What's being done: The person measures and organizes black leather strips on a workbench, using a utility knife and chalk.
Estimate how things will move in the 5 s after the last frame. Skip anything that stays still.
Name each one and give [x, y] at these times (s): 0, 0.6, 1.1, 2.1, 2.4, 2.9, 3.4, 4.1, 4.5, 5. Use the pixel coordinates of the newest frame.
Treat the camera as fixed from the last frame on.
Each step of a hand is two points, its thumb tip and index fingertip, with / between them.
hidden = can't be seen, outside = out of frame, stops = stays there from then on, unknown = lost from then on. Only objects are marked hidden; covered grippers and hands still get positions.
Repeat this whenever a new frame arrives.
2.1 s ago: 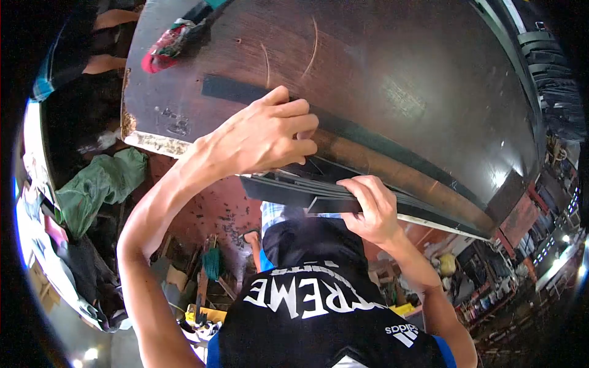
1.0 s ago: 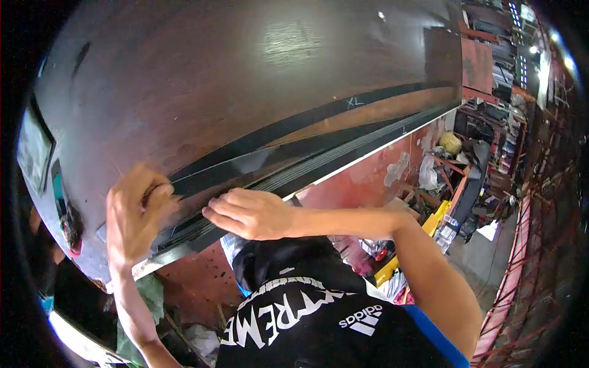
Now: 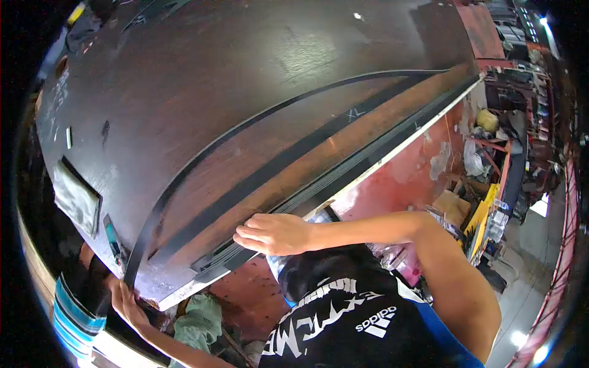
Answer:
stack of black leather strips: [354, 167] [354, 167] [368, 157] [374, 122] [379, 119] [385, 115] [327, 107] [310, 151] [314, 163] [314, 163]
left hand: [119, 282]/[124, 280] [157, 245]/[146, 232] [238, 255]/[236, 232] [319, 197]/[332, 163] [332, 185]/[348, 145] [332, 186]/[346, 144] [325, 160]/[338, 128] [322, 266]/[314, 263] [325, 264]/[319, 262] [323, 248]/[317, 244]
right hand: [258, 246]/[237, 236] [257, 244]/[239, 233] [326, 196]/[312, 178] [424, 115]/[421, 102] [422, 114]/[421, 103] [442, 101]/[439, 91] [434, 106]/[430, 87] [248, 222]/[230, 213] [244, 216]/[222, 207] [242, 220]/[214, 212]

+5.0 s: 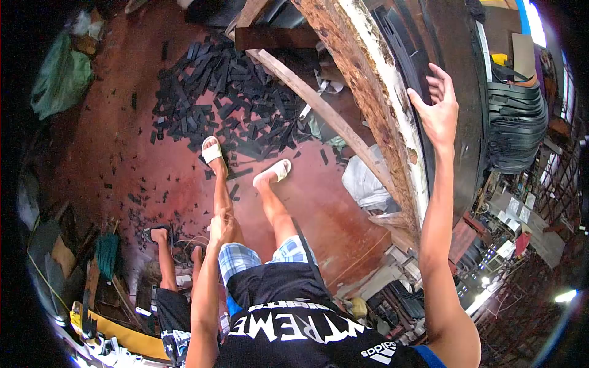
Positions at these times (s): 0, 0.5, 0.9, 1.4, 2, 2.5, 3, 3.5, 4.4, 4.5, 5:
teal utility knife with red wrapped handle: outside outside outside outside outside outside outside outside [447, 53] [440, 56] [444, 61]
stack of black leather strips: [431, 156] [431, 156] [431, 156] [431, 156] [431, 156] [431, 156] [431, 156] [426, 147] [422, 149] stops
left hand: [231, 217]/[229, 207] [228, 221]/[225, 212] [230, 216]/[227, 207] [231, 217]/[229, 212] [229, 198]/[226, 189] [320, 9]/outside outside outside [446, 62]/[452, 45] [442, 66]/[443, 50] [450, 70]/[447, 54]
right hand: [410, 90]/[430, 67] [406, 75]/[426, 53] [411, 89]/[427, 72] [412, 90]/[425, 76] [408, 73]/[421, 54] [407, 74]/[423, 55] [419, 72]/[430, 65] [420, 73]/[426, 66] [419, 73]/[424, 64] [417, 73]/[422, 64] [414, 74]/[421, 61]

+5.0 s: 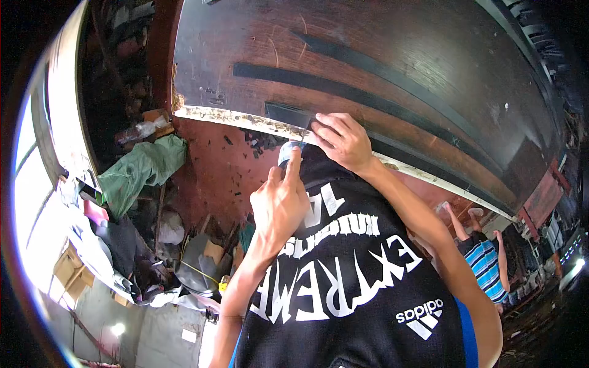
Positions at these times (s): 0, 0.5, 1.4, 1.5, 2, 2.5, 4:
teal utility knife with red wrapped handle: [298, 153] [302, 143] [306, 132] [305, 131] [306, 127] [305, 133] [305, 135]
left hand: [291, 175]/[296, 147] [296, 174]/[297, 141] [305, 175]/[299, 133] [303, 174]/[299, 132] [308, 170]/[297, 134] [303, 180]/[300, 134] [306, 180]/[299, 137]

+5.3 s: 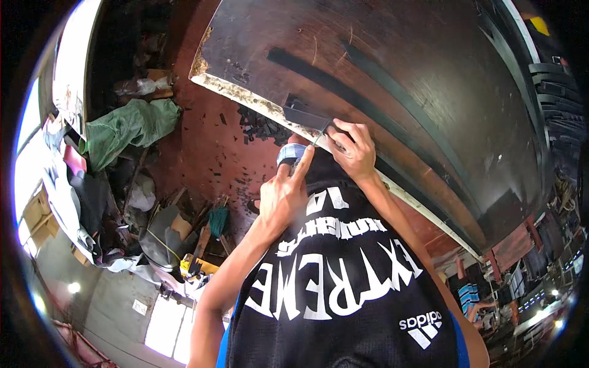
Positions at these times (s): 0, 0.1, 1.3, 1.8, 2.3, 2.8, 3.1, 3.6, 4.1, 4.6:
teal utility knife with red wrapped handle: [313, 144] [312, 146] [307, 147] [268, 145] [275, 145] [316, 142] [320, 138] [322, 135] [321, 134] [325, 131]
stack of black leather strips: [394, 176] [395, 176] [395, 178] [393, 185] [394, 181] [394, 175] [397, 170] [398, 159] [400, 176] [400, 164]
left hand: [298, 178]/[313, 147] [299, 181]/[313, 147] [290, 177]/[305, 149] [260, 170]/[272, 146] [266, 168]/[280, 141] [304, 171]/[315, 140] [308, 172]/[317, 138] [313, 182]/[316, 137] [313, 174]/[312, 137] [318, 169]/[316, 133]

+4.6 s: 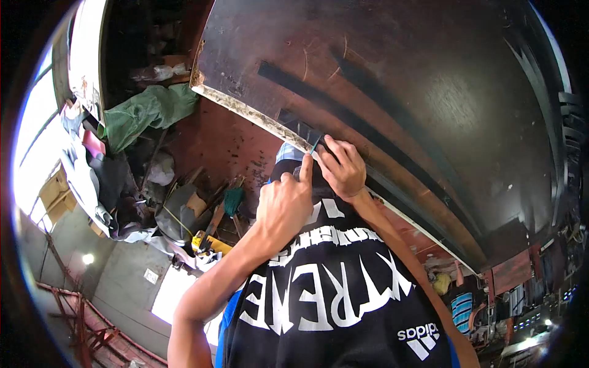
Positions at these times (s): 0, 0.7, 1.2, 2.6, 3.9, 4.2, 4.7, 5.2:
teal utility knife with red wrapped handle: [310, 153] [310, 153] [305, 155] [300, 160] [305, 157] [292, 167] [266, 169] [299, 162]
stack of black leather strips: [388, 190] [386, 190] [380, 207] [378, 209] [379, 207] [379, 211] [378, 218] [379, 209]
left hand: [300, 190]/[301, 154] [294, 192]/[303, 157] [294, 188]/[302, 158] [288, 191]/[297, 161] [294, 191]/[302, 159] [276, 192]/[288, 168] [257, 187]/[267, 170] [290, 184]/[296, 163]

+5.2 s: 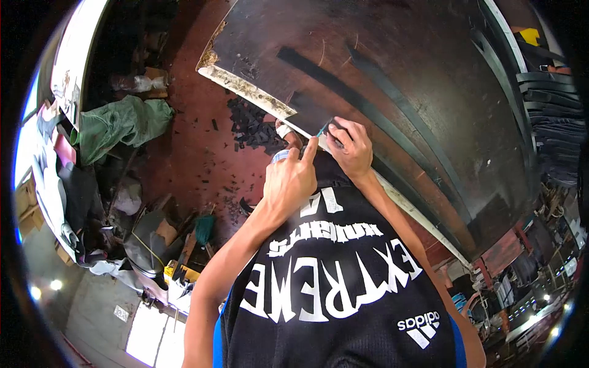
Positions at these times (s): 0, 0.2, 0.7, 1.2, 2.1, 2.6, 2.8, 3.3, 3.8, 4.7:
teal utility knife with red wrapped handle: [318, 136] [325, 131] [327, 125] [323, 127] [318, 132] [323, 129] [313, 134] [285, 116] [222, 130] [294, 110]
stack of black leather strips: [393, 181] [396, 177] [399, 163] [396, 172] [396, 174] [397, 172] [396, 174] [391, 184] [390, 209] [423, 215]
left hand: [306, 162]/[315, 136] [311, 164]/[318, 134] [317, 170]/[319, 130] [308, 165]/[320, 133] [304, 164]/[315, 136] [311, 165]/[320, 135] [299, 161]/[309, 135] [279, 136]/[296, 114] [233, 124]/[244, 101] [352, 146]/[374, 131]
right hand: [332, 134]/[333, 126] [332, 135]/[332, 127] [332, 133]/[332, 125] [331, 136]/[332, 126] [331, 135]/[332, 127] [332, 138]/[333, 130] [332, 135]/[332, 127] [331, 133]/[332, 128] [331, 135]/[338, 117] [358, 163]/[372, 148]

